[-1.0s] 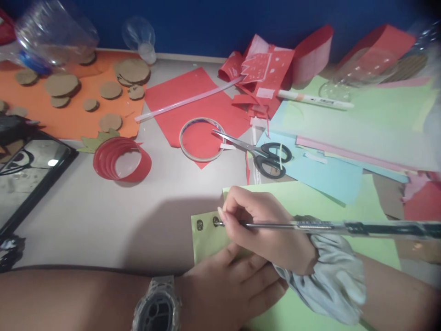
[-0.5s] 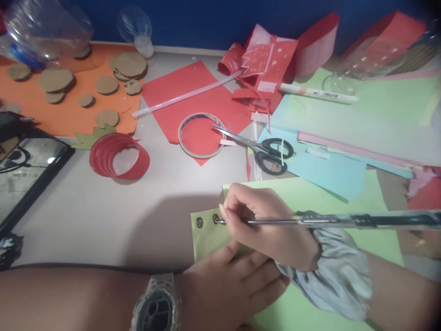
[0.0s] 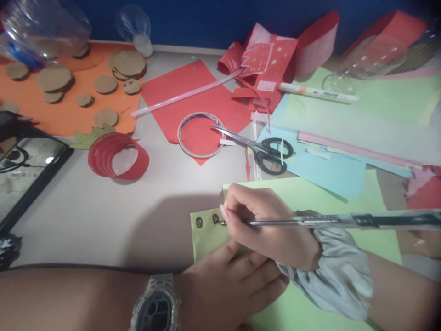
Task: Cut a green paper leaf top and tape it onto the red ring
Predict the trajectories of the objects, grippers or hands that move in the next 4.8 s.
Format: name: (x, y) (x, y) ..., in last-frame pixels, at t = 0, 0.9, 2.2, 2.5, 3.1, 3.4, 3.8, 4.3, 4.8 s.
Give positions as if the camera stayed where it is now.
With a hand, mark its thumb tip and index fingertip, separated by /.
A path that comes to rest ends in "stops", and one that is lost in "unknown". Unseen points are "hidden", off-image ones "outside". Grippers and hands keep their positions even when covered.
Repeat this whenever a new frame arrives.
black gel pen: (331, 221) (321, 222) (322, 210) (321, 210) (322, 210) (338, 203) (342, 186) (346, 206) (334, 204)
light green paper sheet with two drawn eyes: (324, 268) (324, 268) (324, 268) (324, 268) (324, 268) (324, 268) (313, 272) (305, 271) (305, 271)
left hand: (261, 328)/(285, 276) (266, 291)/(281, 276) (265, 281)/(276, 273) (264, 283)/(276, 273) (263, 284)/(276, 273) (261, 287)/(276, 274) (265, 293)/(278, 271) (266, 292)/(281, 278) (259, 279)/(279, 268)
right hand: (228, 214)/(242, 222) (227, 213)/(242, 222) (232, 202)/(246, 214) (231, 201)/(246, 213) (229, 201)/(246, 212) (236, 190)/(250, 207) (242, 175)/(253, 194) (238, 185)/(248, 203) (237, 178)/(244, 187)

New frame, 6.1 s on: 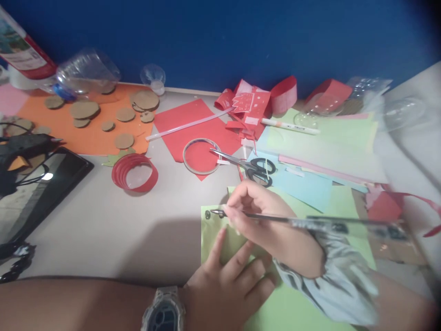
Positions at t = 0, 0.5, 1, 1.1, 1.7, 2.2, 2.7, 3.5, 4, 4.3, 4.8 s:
black gel pen: (303, 222) (286, 220) stops
left hand: (265, 288)/(271, 277) (263, 281)/(270, 275) (260, 285)/(269, 276) (260, 287)/(270, 276) (262, 287)/(269, 276) (262, 291)/(270, 276) (262, 301)/(272, 276) (258, 292)/(271, 277) (257, 289)/(270, 276) (259, 291)/(272, 276) (262, 290)/(272, 275)
right hand: (226, 203)/(235, 212) (221, 204)/(234, 216) (220, 204)/(233, 216) (220, 204)/(233, 216) (218, 205)/(232, 216) (218, 207)/(232, 217) (219, 206)/(233, 216) (221, 205)/(236, 217) stops

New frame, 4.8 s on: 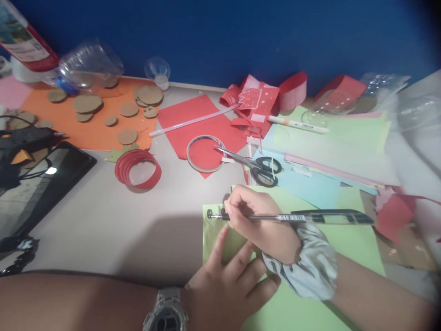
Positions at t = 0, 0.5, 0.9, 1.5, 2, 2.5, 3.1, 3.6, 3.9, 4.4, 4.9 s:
black gel pen: (292, 218) (290, 220) (293, 220) (291, 219) (289, 221) (316, 199) (308, 225) (301, 208) (308, 239) (313, 219) (301, 225)
left hand: (266, 291)/(275, 276) (263, 284)/(275, 276) (264, 281)/(274, 276) (264, 283)/(274, 276) (263, 285)/(274, 276) (264, 286)/(277, 277) (267, 283)/(281, 274) (265, 281)/(281, 278) (268, 274)/(272, 267) (270, 276)/(273, 269) (269, 282)/(269, 271)
right hand: (227, 205)/(240, 216) (228, 204)/(241, 217) (228, 203)/(242, 216) (226, 206)/(240, 218) (224, 205)/(239, 216) (254, 177)/(254, 189) (231, 213)/(247, 226) (235, 210)/(251, 226) (229, 213)/(238, 222) (234, 210)/(249, 225) (227, 213)/(243, 224)

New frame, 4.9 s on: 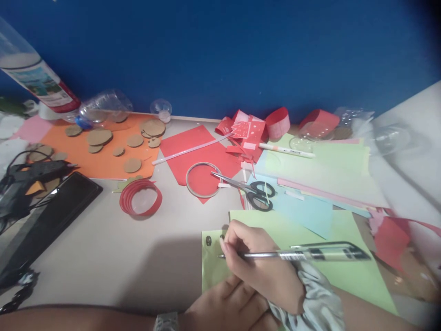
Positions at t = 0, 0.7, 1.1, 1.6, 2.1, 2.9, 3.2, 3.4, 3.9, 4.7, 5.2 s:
black gel pen: (295, 255) (296, 248) (291, 255) (296, 257) (301, 259) (336, 215) (353, 224) (371, 196) (303, 192) (306, 202) (306, 202)
black-handled scissors: (244, 187) (244, 187) (244, 187) (244, 187) (244, 187) (244, 187) (244, 187) (244, 187) (244, 187) (247, 190) (259, 185)
left hand: (272, 320)/(272, 306) (270, 316)/(271, 307) (267, 319)/(272, 308) (268, 320)/(270, 310) (268, 326)/(273, 308) (271, 322)/(279, 306) outside/(283, 308) outside/(290, 315) outside (224, 281)/(230, 258) (223, 266)/(219, 216)
right hand: (225, 241)/(240, 254) (225, 238)/(240, 250) (223, 241)/(237, 252) (226, 239)/(239, 251) (228, 239)/(243, 251) (281, 188)/(283, 205) (281, 189)/(282, 206) (282, 188)/(289, 202) (298, 191)/(300, 189) (280, 204)/(275, 200) (289, 203)/(281, 198)

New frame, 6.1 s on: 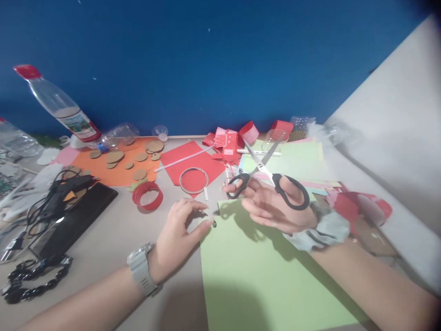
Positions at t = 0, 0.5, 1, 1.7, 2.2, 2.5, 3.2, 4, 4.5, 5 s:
light green paper sheet with two drawn eyes: (271, 262) (269, 267) (254, 252) (251, 251) (243, 234) (244, 234) (245, 238) (187, 184) (179, 181) hidden
black-handled scissors: (261, 167) (234, 199) (261, 174) (221, 201) (224, 215) (228, 203) (252, 178) (248, 133) (248, 177) (247, 221)
left hand: (209, 219)/(207, 210) (208, 234)/(200, 237) (196, 206)/(196, 215) (204, 216)/(201, 230) (195, 202)/(196, 206) (198, 206)/(199, 204) (192, 206)/(198, 203) unknown
right hand: (271, 173)/(239, 187) (248, 224)/(229, 224) (246, 195)/(243, 189) (238, 214)/(223, 229) (254, 216)/(219, 256) (245, 211)/(222, 234) (246, 188)/(250, 193) (221, 142)/(232, 145) unknown

